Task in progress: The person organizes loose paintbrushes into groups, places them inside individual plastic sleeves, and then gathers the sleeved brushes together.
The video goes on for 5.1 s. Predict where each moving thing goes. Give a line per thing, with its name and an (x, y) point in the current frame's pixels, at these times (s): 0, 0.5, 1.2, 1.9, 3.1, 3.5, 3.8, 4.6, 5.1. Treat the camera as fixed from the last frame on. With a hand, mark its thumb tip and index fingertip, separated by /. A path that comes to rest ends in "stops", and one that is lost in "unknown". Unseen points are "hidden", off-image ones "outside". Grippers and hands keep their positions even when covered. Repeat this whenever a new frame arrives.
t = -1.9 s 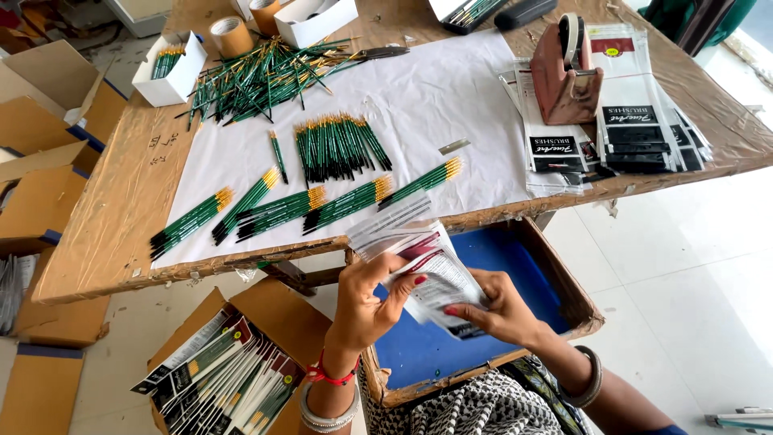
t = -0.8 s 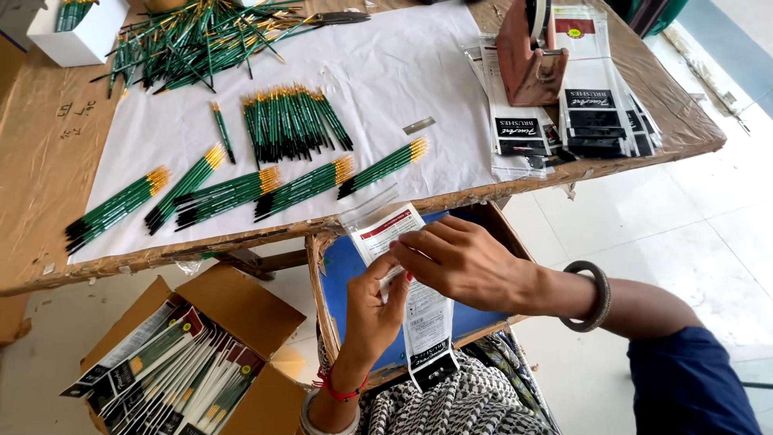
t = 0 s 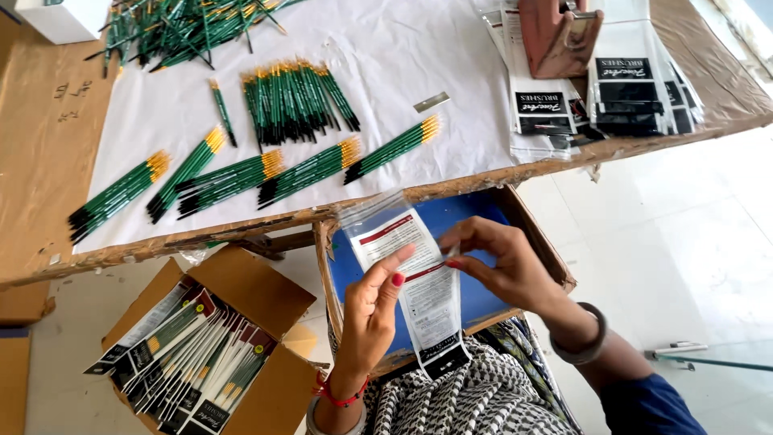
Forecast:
printed plastic brush sleeve: (432, 312) (434, 319) (419, 253) (465, 241) stops
printed plastic brush sleeve: (386, 248) (386, 261) (311, 257) (402, 267) (398, 289) (406, 249) (406, 241) (428, 278) (442, 301)
printed plastic brush sleeve: hidden hidden hidden hidden hidden hidden hidden (388, 225) (405, 278)
bundle of green paintbrushes: (393, 150) (393, 150) (393, 150) (393, 150) (413, 109) (488, 133) (409, 185) hidden hidden
left hand: (401, 276)/(410, 250) (387, 299)/(400, 292) (342, 262)/(323, 240) (407, 280)/(385, 242) (395, 307)/(391, 297) (402, 261)/(390, 234) (412, 249)/(410, 229) (370, 267)/(323, 212) (400, 258)/(414, 240)
right hand: (460, 257)/(451, 241) (458, 269)/(454, 272) (435, 291)/(432, 261) (412, 234)/(413, 239) (407, 138)/(417, 128) (488, 131)/(468, 167) (377, 191)/(385, 187) (443, 298)/(440, 295) (466, 300)/(453, 310)

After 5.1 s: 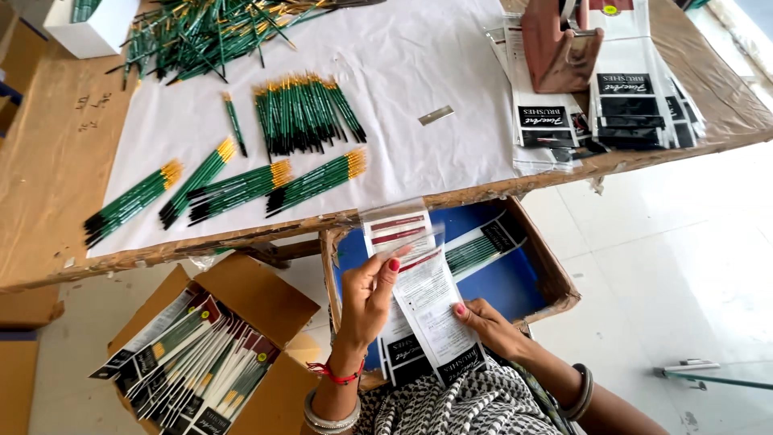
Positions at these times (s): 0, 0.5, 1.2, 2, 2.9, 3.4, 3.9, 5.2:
printed plastic brush sleeve: (435, 308) (450, 312) (449, 317) (449, 311) (473, 268) stops
printed plastic brush sleeve: (399, 284) (421, 234) (426, 251) (404, 271) (358, 268) (352, 284) (371, 286) (363, 246)
bundle of green paintbrushes: (316, 182) (316, 182) (316, 182) (316, 182) (316, 182) (316, 182) (299, 199) (372, 237)
left hand: (393, 264)/(408, 247) (436, 276)/(443, 254) (426, 285)/(436, 256) (416, 301)/(417, 290) (369, 279)/(357, 252) (386, 315)/(382, 303) (384, 320)/(385, 313) (380, 264)/(370, 252)
right hand: (461, 309)/(448, 320) (443, 271)/(428, 248) (508, 250)/(498, 229) (470, 278)/(469, 275) (379, 286)/(381, 233) (349, 269)/(363, 273) (311, 204)/(306, 187) (362, 209)/(354, 218)

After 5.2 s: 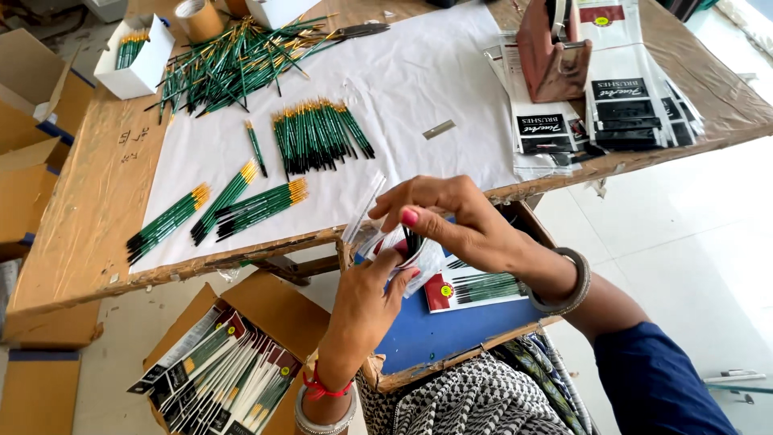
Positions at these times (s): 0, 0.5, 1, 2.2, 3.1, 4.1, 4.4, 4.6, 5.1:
printed plastic brush sleeve: (399, 251) (405, 264) (421, 260) hidden (491, 292) (480, 302) (486, 308) (481, 301) (511, 269)
printed plastic brush sleeve: hidden hidden hidden hidden (473, 232) (448, 241) (455, 249) (450, 237) (402, 251)
left hand: (416, 269)/(406, 258) (395, 281)/(387, 273) (427, 231)/(435, 216) unknown
right hand: (402, 211)/(392, 221) (439, 312)/(435, 289) (454, 306)/(456, 307) unknown

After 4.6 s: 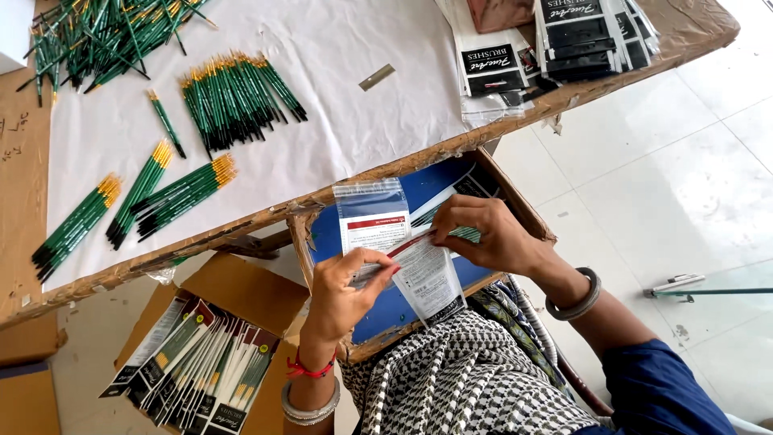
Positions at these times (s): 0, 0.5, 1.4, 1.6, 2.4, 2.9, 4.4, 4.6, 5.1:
printed plastic brush sleeve: (428, 278) (453, 242) (442, 257) stops
printed plastic brush sleeve: (374, 232) (319, 261) (357, 304) (345, 302) (337, 244) (342, 228) (390, 282) (389, 294) (397, 288)
bundle of green paintbrushes: (185, 195) (185, 195) (162, 208) (174, 211) (403, 89) (335, 198) hidden hidden hidden
left hand: (395, 270)/(390, 265) (330, 258)/(304, 228) (349, 324)/(348, 310) (342, 323)/(344, 306) (348, 267)/(341, 241) (346, 238)/(337, 223) (369, 248)/(377, 230) (374, 255)/(379, 237) (380, 263)/(376, 230)
right hand: (444, 250)/(444, 245) (419, 268)/(411, 232) (182, 226)/(154, 198) (182, 221)/(174, 195) (367, 98)/(380, 139) (281, 170)/(299, 179) (380, 245)/(362, 227) (375, 260)/(347, 234) (507, 133)/(507, 131)

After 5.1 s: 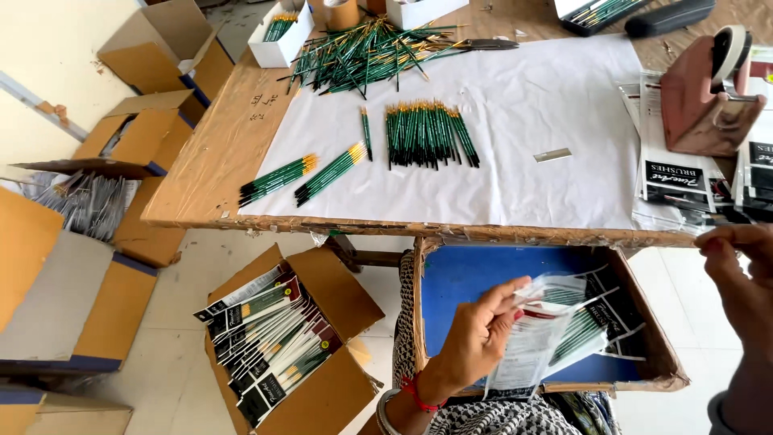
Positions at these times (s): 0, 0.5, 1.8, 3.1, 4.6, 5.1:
printed plastic brush sleeve: (527, 343) (515, 357) (507, 365) (503, 321) (534, 313) (534, 313)
small bunch of printed plastic sleeves: (761, 127) (761, 127) (761, 127) (761, 127) (761, 127) outside
left hand: (517, 313)/(527, 282) (528, 309)/(534, 279) (493, 323)/(501, 321) (567, 255)/(582, 244) (715, 194)/(714, 189) (726, 122)/(730, 120)
right hand: (695, 249)/(695, 247) (535, 305)/(532, 274) (569, 320)/(566, 324) (613, 301)/(615, 280) outside (720, 171)/(714, 163)

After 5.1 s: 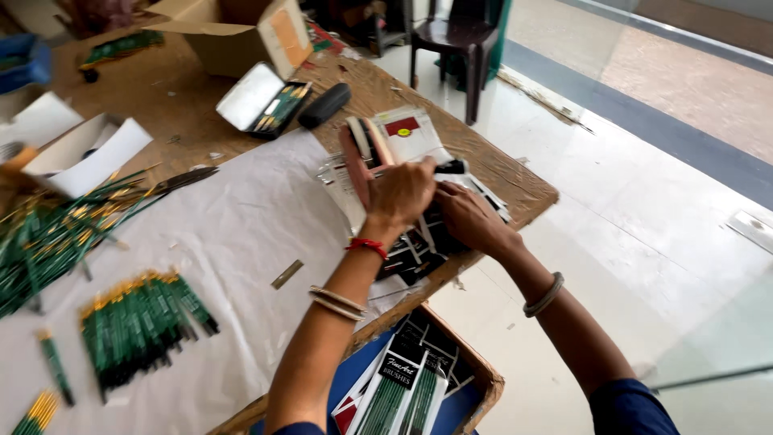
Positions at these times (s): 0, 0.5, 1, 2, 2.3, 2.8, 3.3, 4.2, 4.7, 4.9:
small bunch of printed plastic sleeves: (418, 147) (442, 153) (354, 422) outside outside outside outside outside outside outside
bundle of green paintbrushes: (3, 434) (3, 434) (3, 434) (3, 434) (3, 434) (3, 434) (28, 429) (279, 315) outside hidden
left hand: (428, 172)/(430, 169) (491, 179)/(492, 181) (374, 396)/(367, 379) outside outside outside outside outside outside outside
right hand: (445, 209)/(439, 203) (398, 178)/(390, 173) unknown

